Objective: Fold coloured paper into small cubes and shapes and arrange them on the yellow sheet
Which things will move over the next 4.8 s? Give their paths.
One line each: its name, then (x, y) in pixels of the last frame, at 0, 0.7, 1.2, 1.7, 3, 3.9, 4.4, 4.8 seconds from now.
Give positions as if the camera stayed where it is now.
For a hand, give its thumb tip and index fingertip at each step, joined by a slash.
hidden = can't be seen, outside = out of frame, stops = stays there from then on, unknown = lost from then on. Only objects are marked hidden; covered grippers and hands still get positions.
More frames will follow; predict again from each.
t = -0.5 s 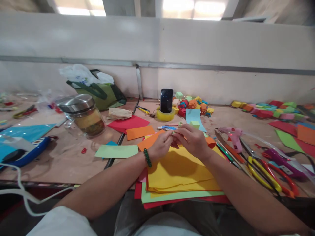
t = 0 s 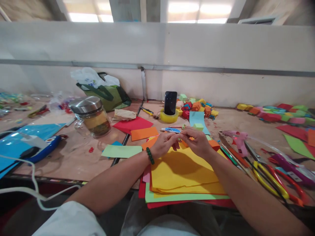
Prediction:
green accordion-folded paper strip: hidden (185, 131) (157, 154) stops
orange paper strip: (144, 133) (144, 133) (149, 132) hidden (189, 171) (189, 170) stops
left hand: (181, 134)/(178, 145) (158, 110)/(161, 117) (148, 139)/(147, 132) unknown
right hand: (179, 134)/(181, 140) (186, 131)/(185, 138) (165, 148)/(162, 145) (173, 140)/(169, 128) (206, 169)/(201, 171) (207, 163)/(204, 158) (208, 174)/(199, 172) (222, 174)/(211, 175)

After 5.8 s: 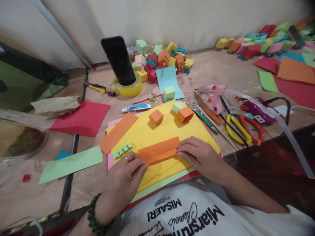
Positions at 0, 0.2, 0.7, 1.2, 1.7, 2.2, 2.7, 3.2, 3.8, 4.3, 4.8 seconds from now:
orange paper strip: (159, 151) (159, 150) (159, 150) (160, 151) (168, 148) (162, 185) (162, 159) (160, 155) (161, 155) (165, 153) (162, 156)
left hand: (144, 162)/(146, 169) (143, 160)/(140, 170) (142, 159)/(145, 159) (128, 174)/(145, 166) (133, 171)/(136, 155) (157, 175)/(157, 186) (158, 172)/(157, 168) (147, 162)/(145, 170) (146, 160)/(144, 168) (144, 172)/(156, 163) (154, 162)/(152, 169)
right hand: (180, 152)/(179, 155) (177, 150)/(182, 154) (178, 147)/(173, 148) (193, 155)/(181, 157) (178, 154)/(182, 154) (176, 193)/(170, 197) (173, 162)/(167, 160) (175, 151)/(176, 155) (176, 148)/(178, 151) (185, 147)/(181, 146) (171, 156)/(168, 158)

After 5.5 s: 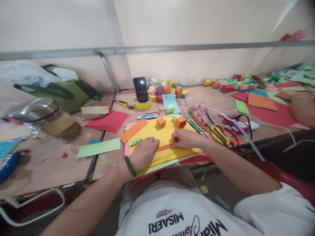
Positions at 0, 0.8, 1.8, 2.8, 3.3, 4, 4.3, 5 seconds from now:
orange paper strip: (164, 147) (157, 122) (143, 113) (149, 112) (153, 112) (148, 113) (150, 111) (158, 109)
left hand: (155, 147)/(156, 149) (157, 126)/(158, 131) (153, 121)/(153, 122) (154, 123)/(156, 124) (153, 124)/(153, 111) (157, 124)/(152, 129) (153, 117)/(154, 128) (153, 121)/(152, 126)
right hand: (173, 147)/(176, 145) (157, 115)/(161, 106) (153, 126)/(150, 129) (150, 125)/(157, 125) (150, 129)/(157, 130) (151, 127)/(156, 131) (152, 125)/(157, 127) (155, 120)/(155, 120)

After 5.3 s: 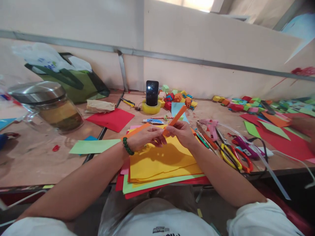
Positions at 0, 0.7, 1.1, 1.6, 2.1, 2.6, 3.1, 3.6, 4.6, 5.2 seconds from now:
orange paper strip: (175, 119) (173, 121) (174, 125) (169, 143) (163, 145) (158, 146) (156, 118) (171, 128) (169, 139) (162, 140)
left hand: (167, 133)/(167, 138) (165, 135)/(164, 141) (163, 133)/(164, 140) (166, 130)/(164, 135) (164, 133)/(163, 138) (168, 132)/(167, 141) (165, 127)/(165, 133) (162, 134)/(159, 142) (164, 132)/(163, 138) (162, 133)/(167, 136)
right hand: (166, 127)/(167, 130) (162, 130)/(164, 131) (164, 131)/(163, 131) (168, 134)/(158, 132) (166, 130)/(165, 131) (166, 129)/(169, 133) (164, 127)/(164, 130) (166, 131)/(166, 132) (168, 136)/(162, 136) (166, 131)/(165, 131)

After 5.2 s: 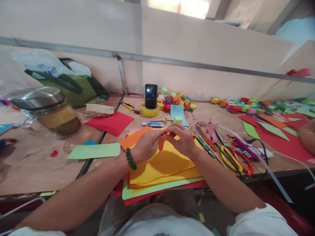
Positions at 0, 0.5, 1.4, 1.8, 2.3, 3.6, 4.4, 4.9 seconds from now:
orange paper strip: (161, 143) (158, 140) (169, 131) (169, 131) (166, 137) (163, 145) (162, 139) (159, 143)
left hand: (162, 136)/(167, 139) (164, 135)/(166, 141) (161, 135)/(162, 141) (161, 135)/(162, 141) (161, 132)/(161, 141) (161, 142)/(164, 121) (165, 141)/(169, 124) (167, 140)/(164, 145)
right hand: (165, 134)/(165, 134) (166, 131)/(169, 134) (164, 132)/(167, 132) (165, 133)/(166, 133) (167, 139)/(160, 139) (163, 135)/(168, 140) (164, 135)/(166, 137) (164, 135)/(164, 136)

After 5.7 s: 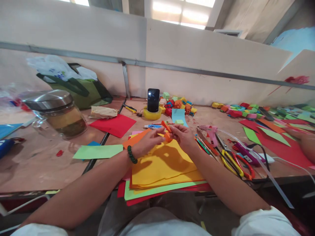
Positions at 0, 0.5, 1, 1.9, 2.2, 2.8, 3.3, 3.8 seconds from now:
orange paper strip: (167, 130) (168, 137) (168, 135) (166, 137) (164, 138) (161, 131) (165, 136) (162, 136)
left hand: (167, 134)/(169, 133) (162, 140)/(163, 147) (163, 139)/(162, 149) (164, 142)/(165, 146) (167, 140)/(166, 148) (166, 134)/(166, 140) (165, 138)/(161, 146) (164, 133)/(163, 141)
right hand: (170, 128)/(169, 130) (165, 138)/(167, 139) (168, 142)/(163, 143) (166, 138)/(167, 141) (165, 138)/(168, 140) (165, 133)/(165, 136) (166, 137)/(166, 137) (168, 138)/(160, 136)

